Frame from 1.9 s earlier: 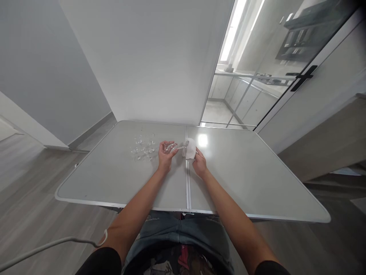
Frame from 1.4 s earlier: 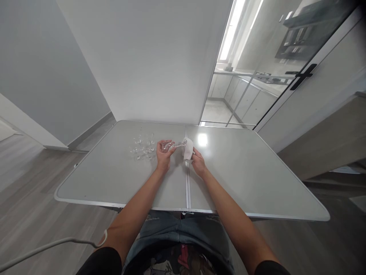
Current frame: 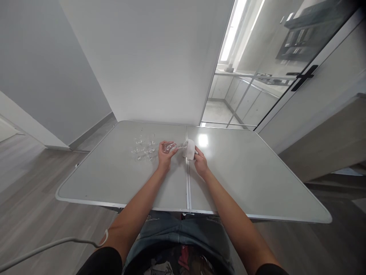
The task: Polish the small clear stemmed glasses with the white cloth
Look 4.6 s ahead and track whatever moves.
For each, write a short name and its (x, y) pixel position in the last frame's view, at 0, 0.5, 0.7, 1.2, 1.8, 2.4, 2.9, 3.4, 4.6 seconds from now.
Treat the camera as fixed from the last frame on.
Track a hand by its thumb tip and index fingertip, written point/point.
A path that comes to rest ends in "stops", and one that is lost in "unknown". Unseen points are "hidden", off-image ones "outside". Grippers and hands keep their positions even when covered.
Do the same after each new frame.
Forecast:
white cloth: (190, 150) (190, 150) (191, 150) (191, 150) (189, 151) (189, 152) (190, 154) (194, 176) (202, 169)
small clear stemmed glass: (173, 147) (173, 147) (174, 147) (174, 147) (171, 146) (170, 146) (169, 147) (174, 149) (205, 145)
left hand: (177, 149)/(168, 144) (177, 149)/(168, 143) (178, 150)/(169, 143) (177, 149)/(168, 143) (176, 148)/(166, 143) (175, 148)/(166, 144) (173, 147)/(164, 143) (180, 151)/(171, 142) (185, 155)/(182, 148)
right hand: (194, 155)/(189, 145) (194, 155)/(190, 145) (194, 154)/(191, 145) (194, 154)/(191, 144) (193, 155)/(188, 146) (194, 155)/(188, 147) (197, 154)/(197, 144) (185, 157)/(185, 149) (206, 150)/(204, 152)

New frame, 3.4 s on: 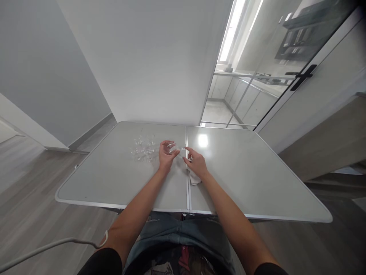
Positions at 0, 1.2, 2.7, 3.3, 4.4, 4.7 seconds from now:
white cloth: (194, 176) (203, 169) hidden hidden (188, 161) (193, 153)
small clear stemmed glass: (174, 149) (205, 145) (211, 144) stops
small clear stemmed glass: (152, 154) (152, 154) (152, 154) (156, 149) (176, 149) (180, 151)
left hand: (179, 152)/(170, 143) (185, 155)/(182, 149) unknown
right hand: (185, 157)/(185, 150) (206, 150)/(204, 153) (152, 154)/(151, 143) (160, 148)/(162, 150) (199, 145)/(200, 149) (202, 143)/(198, 145)

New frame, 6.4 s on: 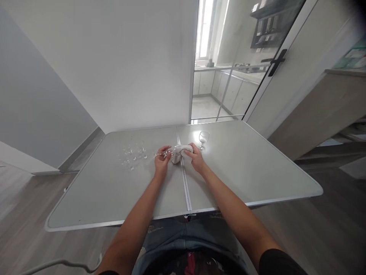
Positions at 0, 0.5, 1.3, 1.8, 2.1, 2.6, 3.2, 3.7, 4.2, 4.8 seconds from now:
small clear stemmed glass: (172, 152) (172, 154) (172, 154) (174, 154) (172, 156) (175, 154) (172, 152) (174, 152) (176, 154) (180, 155)
left hand: (171, 154)/(169, 147) (170, 155)/(171, 148) (172, 154)/(172, 150) (175, 156)/(175, 149) (170, 152)/(170, 154) (175, 155)/(173, 148) (172, 154)/(171, 149) (174, 155)/(173, 149) stops
right hand: (185, 151)/(189, 151) (183, 159)/(182, 147) (183, 161)/(177, 148) (186, 159)/(183, 145) (182, 165)/(175, 153) (187, 157)/(185, 146) (183, 161)/(177, 148) (184, 159)/(182, 146) (188, 157)/(185, 145) (191, 155)/(190, 147)

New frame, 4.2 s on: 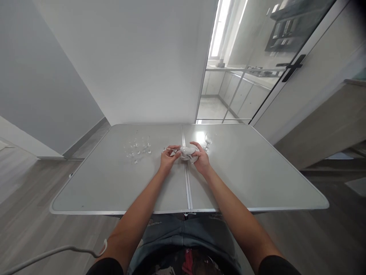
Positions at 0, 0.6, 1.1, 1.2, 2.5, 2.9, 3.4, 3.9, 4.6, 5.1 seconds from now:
white cloth: (188, 153) (191, 154) (199, 149) (200, 149) (193, 156) (187, 156) (184, 155) (189, 149) (187, 148) (187, 152)
small clear stemmed glass: (181, 151) (185, 153) (194, 154) (194, 151) (189, 150) (184, 153) (184, 153) (186, 149) (191, 150) (189, 153)
left hand: (181, 153)/(179, 148) (180, 154)/(180, 148) (188, 162)/(188, 163) (186, 159)/(188, 163) (181, 156)/(184, 161) (183, 157)/(179, 164) (181, 154)/(180, 161) (180, 153)/(183, 158) (184, 156)/(185, 160) (184, 161)/(185, 162)
right hand: (192, 156)/(190, 144) (196, 155)/(195, 147) (201, 153)/(199, 150) (203, 153)/(203, 148) (193, 155)/(191, 143) (190, 152)/(186, 146) (193, 148)/(188, 145) (193, 152)/(192, 142) (191, 157)/(192, 141) (192, 150)/(194, 145)

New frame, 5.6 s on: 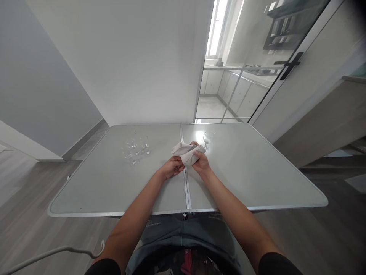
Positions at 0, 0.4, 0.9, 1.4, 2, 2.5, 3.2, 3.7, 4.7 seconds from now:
right hand: (194, 152)/(193, 146) (191, 148)/(194, 145) (189, 149)/(193, 147) (192, 149)/(194, 145) (192, 151)/(193, 144) (190, 149)/(192, 145) (190, 153)/(191, 145) (189, 149)/(191, 145) (185, 153)/(188, 146)

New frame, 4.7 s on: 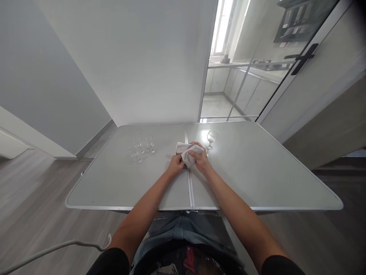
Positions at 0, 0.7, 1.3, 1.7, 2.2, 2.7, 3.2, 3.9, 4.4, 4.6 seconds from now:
white cloth: (188, 154) (185, 152) (187, 155) (182, 166) stops
small clear stemmed glass: (190, 153) (191, 150) (196, 145) (181, 150) stops
left hand: (185, 161)/(185, 163) (186, 155)/(183, 164) (178, 149)/(178, 144) (183, 153)/(181, 144) (176, 150)/(178, 143) (178, 150)/(178, 145) (180, 151)/(177, 145) (182, 153)/(180, 145) (183, 153)/(179, 144) (179, 151)/(179, 144)
right hand: (189, 152)/(192, 145) (184, 155)/(187, 145) (190, 149)/(190, 147) (179, 161)/(179, 159) (183, 157)/(182, 158) (182, 157)/(182, 158) (180, 161)/(182, 160) (182, 161)/(183, 160) (181, 161)/(183, 159) (182, 158)/(182, 157)

